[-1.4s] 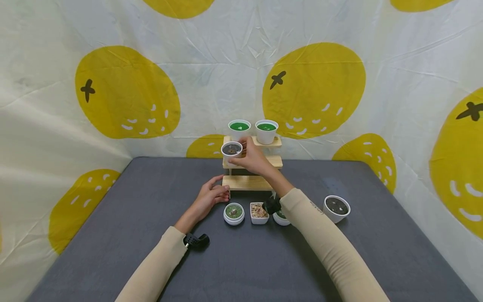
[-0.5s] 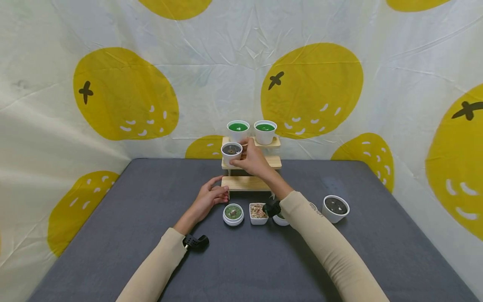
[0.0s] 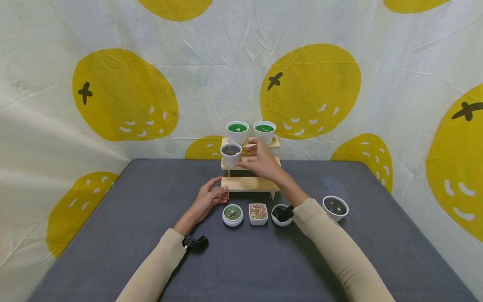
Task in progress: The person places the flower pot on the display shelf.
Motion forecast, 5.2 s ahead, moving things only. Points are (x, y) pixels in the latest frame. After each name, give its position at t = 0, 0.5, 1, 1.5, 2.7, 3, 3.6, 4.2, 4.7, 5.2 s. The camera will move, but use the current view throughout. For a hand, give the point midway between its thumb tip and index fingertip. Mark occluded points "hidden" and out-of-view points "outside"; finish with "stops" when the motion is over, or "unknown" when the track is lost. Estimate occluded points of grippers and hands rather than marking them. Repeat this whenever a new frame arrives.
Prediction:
right hand: (248, 152) (273, 155) (307, 164) (319, 176) (340, 196) (342, 201) (342, 206) (340, 209) (339, 209) (338, 205)

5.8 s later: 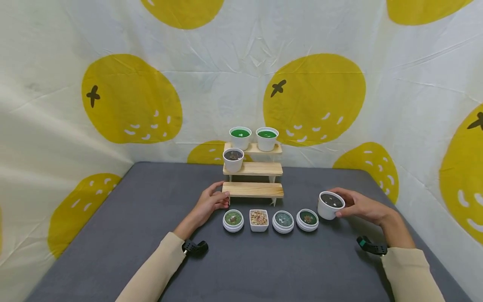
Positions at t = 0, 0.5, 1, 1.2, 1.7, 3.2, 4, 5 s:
white cup-shaped pot with dark soil: (331, 206) (330, 199) (330, 192) (329, 190) (327, 188) (315, 186) (306, 181) (292, 170)
right hand: (337, 205) (336, 198) (336, 191) (334, 190) (332, 187) (319, 186) (310, 181) (296, 171)

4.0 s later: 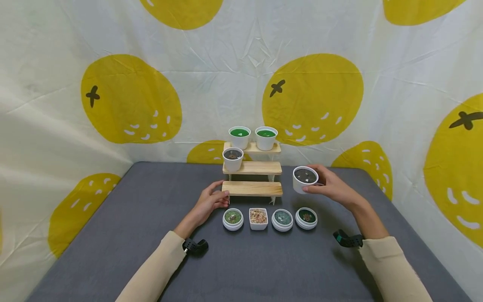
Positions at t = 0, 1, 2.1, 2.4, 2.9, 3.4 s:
white cup-shaped pot with dark soil: (305, 180) (291, 169) (274, 162) (271, 160) (266, 158) (261, 158)
right hand: (309, 179) (295, 169) (278, 161) (275, 161) (269, 158) (265, 158)

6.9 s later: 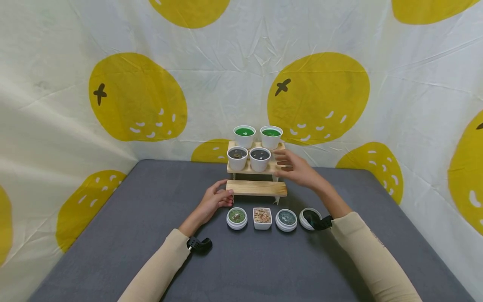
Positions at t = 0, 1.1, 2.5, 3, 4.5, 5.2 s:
right hand: (279, 162) (306, 190) (320, 205) (319, 211) (313, 219) (313, 219)

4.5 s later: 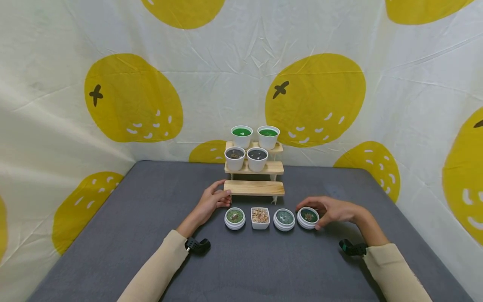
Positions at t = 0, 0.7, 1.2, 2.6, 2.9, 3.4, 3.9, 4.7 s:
small round white pot with dark green filling: (308, 218) (308, 217) (306, 216) (306, 208) (306, 204) (302, 198) (298, 191) (292, 174)
right hand: (310, 219) (310, 219) (310, 217) (308, 209) (308, 206) (303, 199) (301, 192) (293, 174)

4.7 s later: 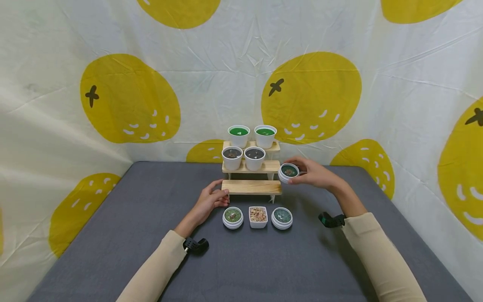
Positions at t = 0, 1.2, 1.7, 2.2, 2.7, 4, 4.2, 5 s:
small round white pot with dark green filling: (289, 173) (278, 160) (275, 160) stops
right hand: (290, 172) (281, 160) (280, 159) (280, 158) (280, 158) (281, 158) (285, 159) (294, 179)

